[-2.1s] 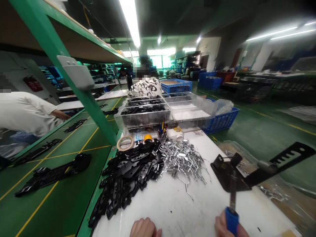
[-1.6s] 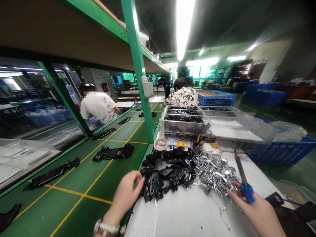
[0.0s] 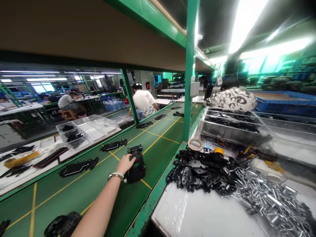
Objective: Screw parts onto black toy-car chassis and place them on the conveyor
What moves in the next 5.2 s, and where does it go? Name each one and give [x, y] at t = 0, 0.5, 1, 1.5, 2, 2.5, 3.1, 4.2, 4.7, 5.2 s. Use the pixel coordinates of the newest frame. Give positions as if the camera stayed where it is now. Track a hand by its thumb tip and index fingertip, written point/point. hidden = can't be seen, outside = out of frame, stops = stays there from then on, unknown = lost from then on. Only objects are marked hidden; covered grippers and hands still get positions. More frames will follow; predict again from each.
blue-handled soldering iron: hidden hidden hidden outside [254, 235] [257, 225] [215, 176] [231, 221] [223, 218] [224, 217]
black toy-car chassis: [135, 163] [137, 162] [188, 177] [202, 191] [203, 191] [208, 191] [156, 191] [158, 187] [182, 191] [184, 191]
silver toy exhaust pipe piece: hidden hidden hidden [217, 217] [218, 214] [220, 204] [164, 205] [167, 202] hidden hidden
small black plastic cover plate: hidden hidden hidden hidden hidden hidden hidden [224, 220] [194, 218] [196, 212]
left hand: [134, 160]/[133, 158] [142, 154]/[139, 154] [179, 162]/[195, 161] [195, 176]/[209, 179] [196, 174]/[207, 181] [200, 171]/[210, 178] [146, 179]/[164, 171] [151, 176]/[161, 172] [173, 173]/[182, 180] [174, 172]/[183, 182]

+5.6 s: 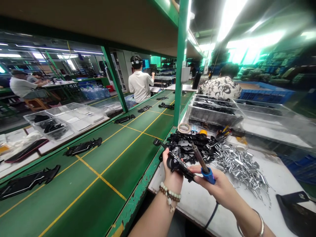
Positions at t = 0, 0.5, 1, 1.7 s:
blue-handled soldering iron: [206, 172] [210, 171] [216, 172] [241, 173]
black toy-car chassis: [175, 162] [177, 159] [181, 155] [204, 183]
small black plastic cover plate: [186, 172] [189, 169] [194, 165] hidden
left hand: [168, 148]/[175, 152] [170, 145]/[176, 150] [174, 142]/[185, 143] [214, 184]/[226, 171]
right hand: [195, 178]/[189, 172] [198, 176]/[192, 169] [199, 171]/[198, 164] [222, 177]/[219, 172]

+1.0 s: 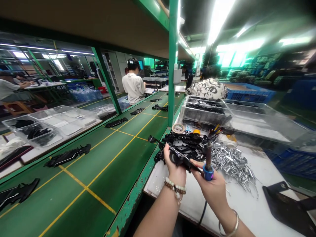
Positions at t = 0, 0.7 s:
blue-handled soldering iron: [208, 170] [231, 169]
black toy-car chassis: [175, 155] [197, 180]
left hand: [168, 143]/[179, 143] [206, 181]/[216, 168]
right hand: [193, 169]/[192, 163] [214, 174]/[211, 170]

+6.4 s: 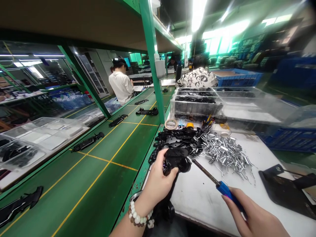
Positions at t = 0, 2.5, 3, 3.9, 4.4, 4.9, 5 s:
blue-handled soldering iron: [221, 187] hidden hidden [251, 187] [268, 182] [198, 197] [197, 197]
black toy-car chassis: [170, 179] [172, 188] [173, 188] [197, 173] [189, 161] [168, 150] [168, 150]
left hand: [175, 167]/[172, 150] [174, 164]/[167, 147] [174, 162]/[167, 146] [177, 162]/[166, 151] [173, 158]/[159, 152] [168, 157]/[150, 152] [168, 158]/[149, 153]

